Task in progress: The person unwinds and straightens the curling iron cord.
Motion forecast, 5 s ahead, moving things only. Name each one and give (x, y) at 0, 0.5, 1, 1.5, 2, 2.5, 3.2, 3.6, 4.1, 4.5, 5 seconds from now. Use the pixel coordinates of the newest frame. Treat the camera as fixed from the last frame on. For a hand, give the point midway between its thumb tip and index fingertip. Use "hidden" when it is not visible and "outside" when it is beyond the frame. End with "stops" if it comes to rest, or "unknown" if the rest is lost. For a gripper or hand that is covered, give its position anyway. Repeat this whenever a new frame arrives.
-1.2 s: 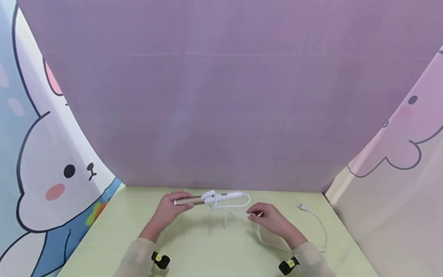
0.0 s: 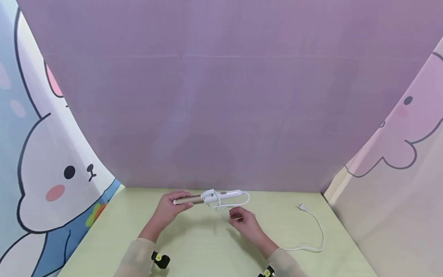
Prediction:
white and gold curling iron: (208, 197) (206, 196) (205, 198) (209, 202) (209, 205) (196, 201) (175, 205) (172, 208) (166, 213) (163, 216) (159, 215)
white curling iron power cord: (251, 216) (250, 217) (242, 221) (252, 210) (258, 212) (264, 211) (268, 214) stops
left hand: (192, 201) (190, 200) (189, 202) (193, 205) (193, 208) (179, 205) (158, 209) (155, 211) (150, 215) (147, 218) (144, 218)
right hand: (228, 218) (224, 228) (234, 214) (250, 186) (259, 177) (274, 180) (285, 189) (288, 195) (294, 202) (296, 208) (299, 209)

